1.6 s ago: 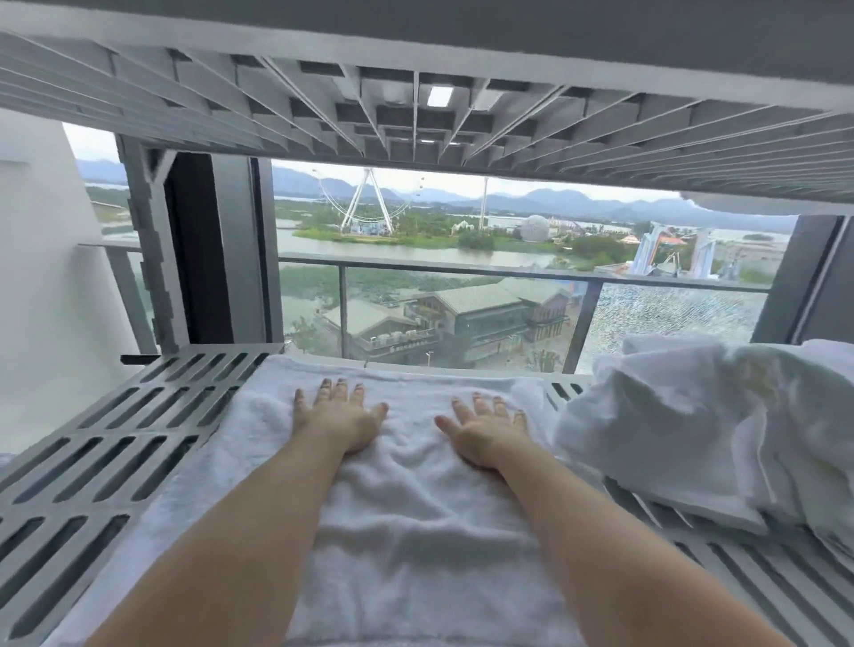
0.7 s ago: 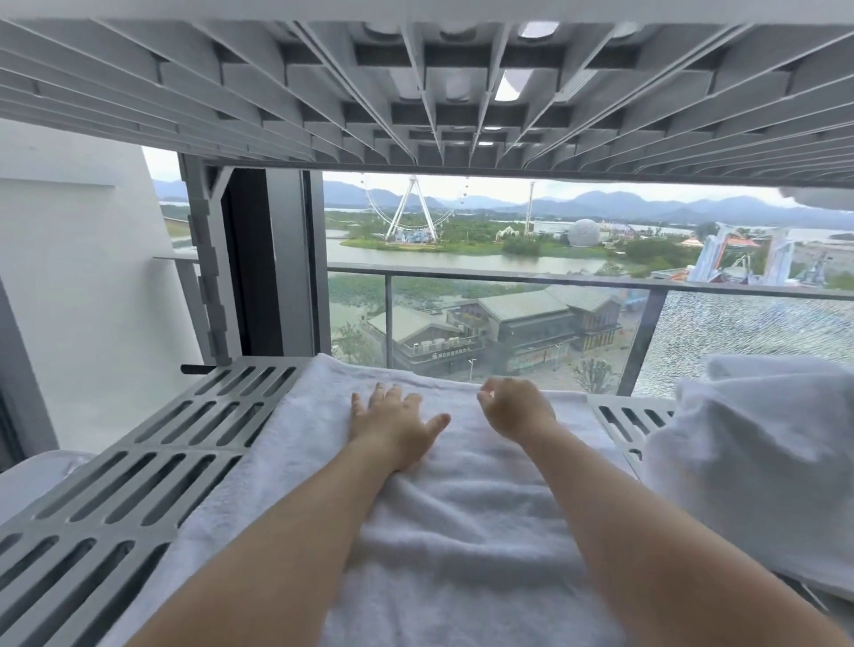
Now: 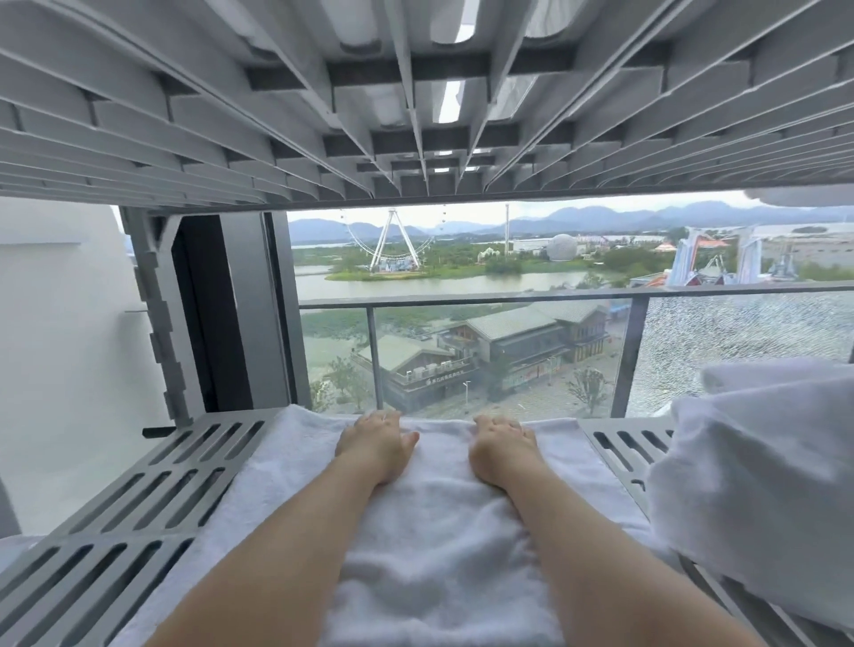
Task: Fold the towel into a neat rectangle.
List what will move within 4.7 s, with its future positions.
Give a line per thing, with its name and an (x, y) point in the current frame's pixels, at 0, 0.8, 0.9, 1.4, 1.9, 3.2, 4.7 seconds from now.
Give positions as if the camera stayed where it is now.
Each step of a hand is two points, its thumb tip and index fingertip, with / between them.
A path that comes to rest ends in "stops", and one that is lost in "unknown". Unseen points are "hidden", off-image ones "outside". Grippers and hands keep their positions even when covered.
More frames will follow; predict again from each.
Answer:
white towel: (427, 527) (435, 535) (429, 541) (447, 591) outside outside outside
left hand: (413, 430)/(395, 412) (365, 419)/(376, 423) (352, 421)/(367, 428) (331, 452)/(351, 453) (295, 516)/(311, 523) (250, 595)/(296, 581) (186, 556)/(210, 530)
right hand: (487, 438)/(484, 417) (490, 429)/(486, 423) (501, 424)/(495, 422) (529, 443)/(514, 445) (553, 490)/(533, 483) (572, 600)/(565, 595) (264, 516)/(269, 521)

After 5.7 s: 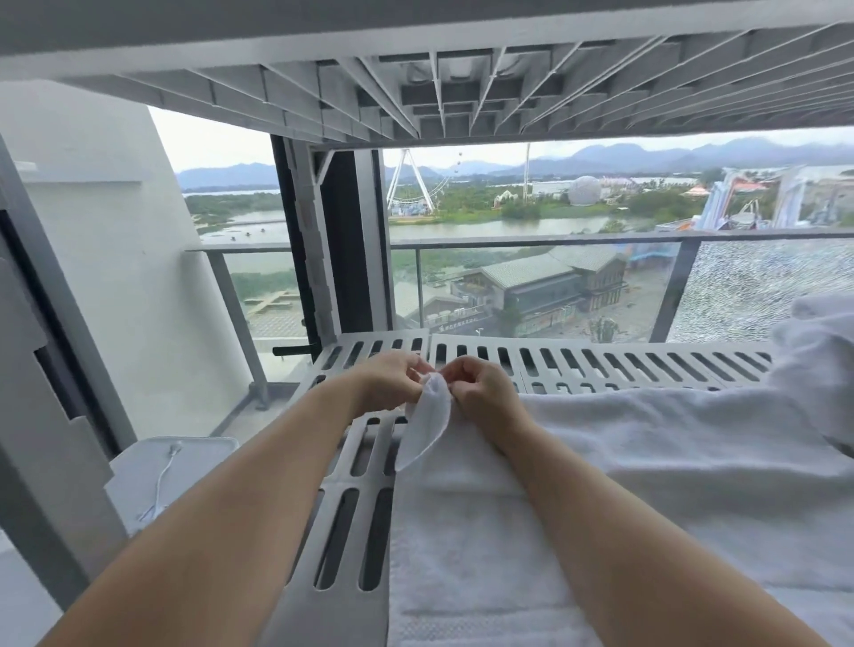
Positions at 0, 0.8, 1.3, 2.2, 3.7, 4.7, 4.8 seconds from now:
white towel: (614, 500) (600, 495) (632, 517) (621, 548) (621, 548) (629, 542) (639, 524)
left hand: (437, 393)/(437, 386) (362, 389)/(385, 404) (362, 386)/(402, 393) (689, 452)/(629, 423) outside/(696, 617) outside outside
right hand: (455, 390)/(439, 385) (433, 391)/(430, 396) (445, 409)/(443, 418) (720, 450)/(707, 417) outside outside outside

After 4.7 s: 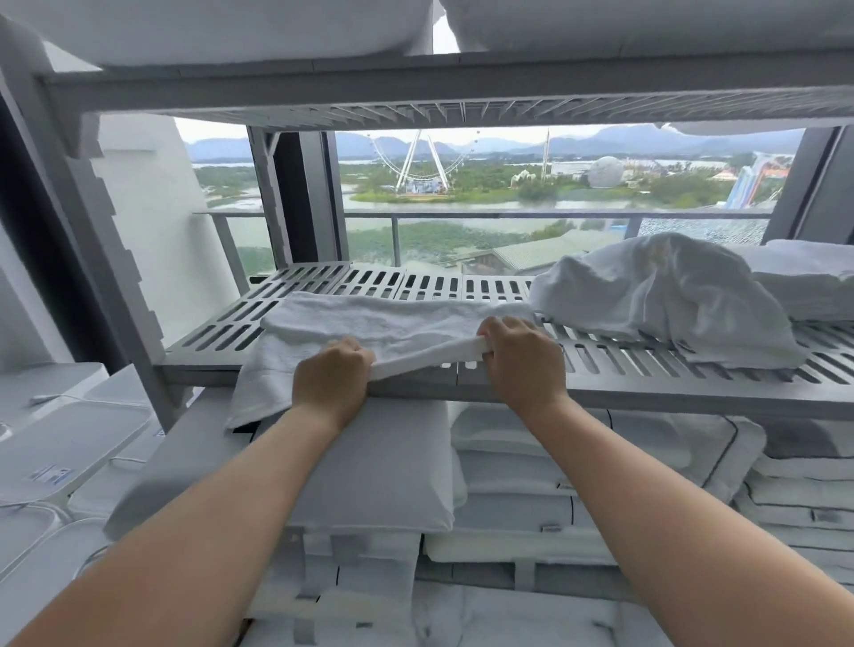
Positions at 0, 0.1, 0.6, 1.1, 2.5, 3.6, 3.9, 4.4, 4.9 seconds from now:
white towel: (394, 341) (402, 335) (416, 324) (422, 338) (402, 335) (418, 322) (420, 324) (422, 320) (414, 316)
left hand: (344, 368)/(359, 374) (331, 350)/(346, 358) (345, 290)/(351, 290) (378, 304)/(368, 299) (379, 290)/(377, 293) (293, 275)/(301, 275) (283, 290)/(274, 310) (286, 319)/(283, 307) (275, 299)/(286, 281)
right hand: (493, 344)/(491, 339) (502, 332)/(493, 328) (501, 288)/(493, 286) (491, 297)/(490, 294) (404, 290)/(410, 294) (310, 298)/(325, 304) (326, 296)/(323, 294) (326, 302)/(317, 308) (339, 281)/(326, 280)

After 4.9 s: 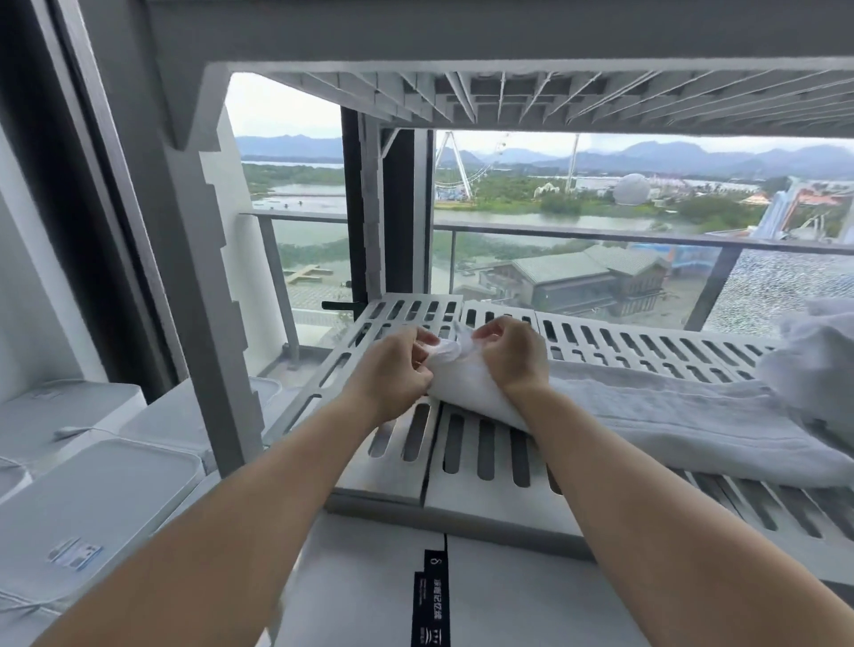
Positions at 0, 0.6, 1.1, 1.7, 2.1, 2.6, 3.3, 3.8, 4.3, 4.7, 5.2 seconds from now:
white towel: (634, 414) (607, 407) (600, 407) (595, 408) (596, 405) (587, 402) (565, 402) (554, 397) (587, 405) (608, 405) (590, 402)
left hand: (420, 371)/(432, 343) (436, 353)/(407, 379) (436, 362)/(431, 359) (440, 353)/(437, 349) (421, 335)/(423, 338) (426, 357)/(429, 344) (495, 347)/(507, 366) (653, 387)/(627, 368) (667, 402)/(640, 372) stops
right hand: (495, 341)/(476, 338) (468, 350)/(459, 355) (475, 345)/(474, 347) (461, 355)/(470, 340) (472, 354)/(469, 360) (473, 340)/(467, 335) (556, 322)/(551, 325) (738, 409)/(782, 411) (727, 405)/(752, 415) (749, 398)/(756, 391) (749, 393)/(762, 395)

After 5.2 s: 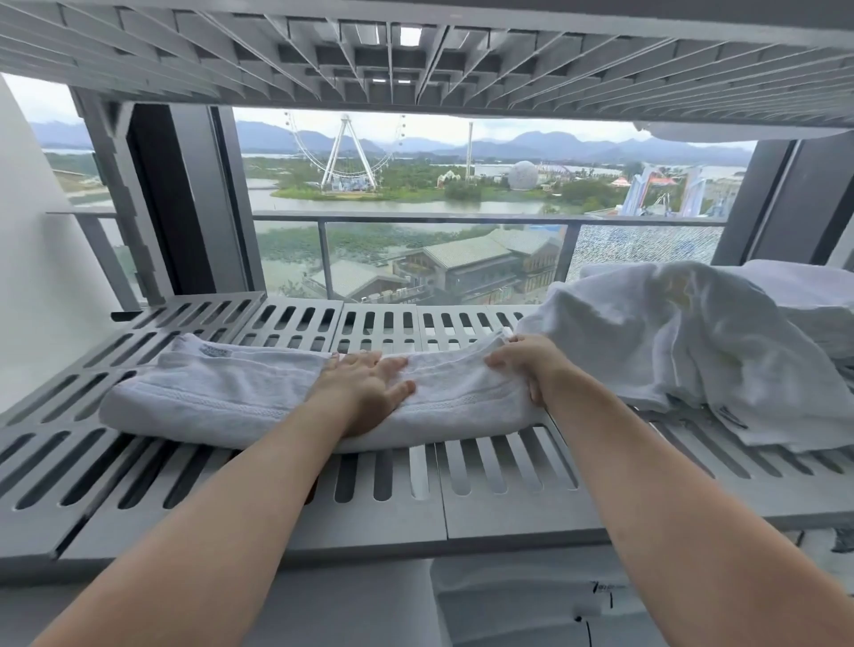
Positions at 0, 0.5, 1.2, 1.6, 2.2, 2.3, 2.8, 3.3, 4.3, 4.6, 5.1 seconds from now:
white towel: (327, 394) (325, 392) (331, 397) (283, 397) (191, 400) (185, 401) (213, 388) (220, 390) (329, 416) (380, 416) (411, 418)
left hand: (413, 379)/(403, 351) (412, 378)/(402, 351) (353, 369)/(325, 339) (287, 371)/(262, 337) (135, 309)/(192, 336) (134, 308)/(194, 335) (124, 278)/(179, 291) (217, 327)/(238, 353) (320, 377)/(304, 376) (365, 388)/(319, 401) (358, 419)/(354, 406)
right hand: (490, 361)/(499, 361) (479, 356)/(492, 327) (443, 321)/(438, 340) (328, 298)/(340, 299) (210, 343)/(214, 346) (186, 333)/(202, 343) (163, 356)/(192, 350) (216, 370)/(207, 380) (387, 359)/(405, 359) (431, 373)/(480, 372) (443, 408)/(473, 393)

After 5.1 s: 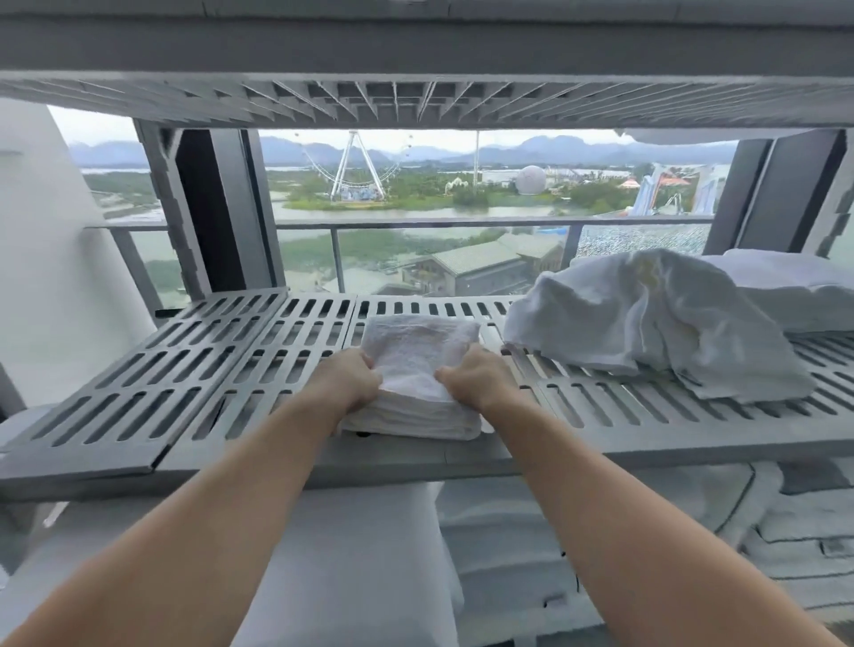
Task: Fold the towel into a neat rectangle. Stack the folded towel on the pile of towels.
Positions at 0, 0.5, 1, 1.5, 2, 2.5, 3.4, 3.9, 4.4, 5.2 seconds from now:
white towel: (416, 375) (437, 308) (568, 265) (774, 245) (802, 210) (773, 192) outside outside outside outside
left hand: (374, 378)/(370, 370) (402, 324)/(412, 288) (535, 298)/(534, 252) (709, 280)/(705, 235) (746, 236)/(745, 195) (717, 211)/(719, 171) (825, 239)/(812, 216) (821, 251)/(816, 267) (841, 269)/(813, 258) (669, 245)/(662, 238)
right hand: (444, 371)/(469, 361) (468, 327)/(480, 301) (603, 292)/(613, 263) (780, 274)/(789, 243) (812, 236)/(820, 211) (779, 211)/(781, 187) outside outside outside/(834, 257) (744, 259)/(732, 259)

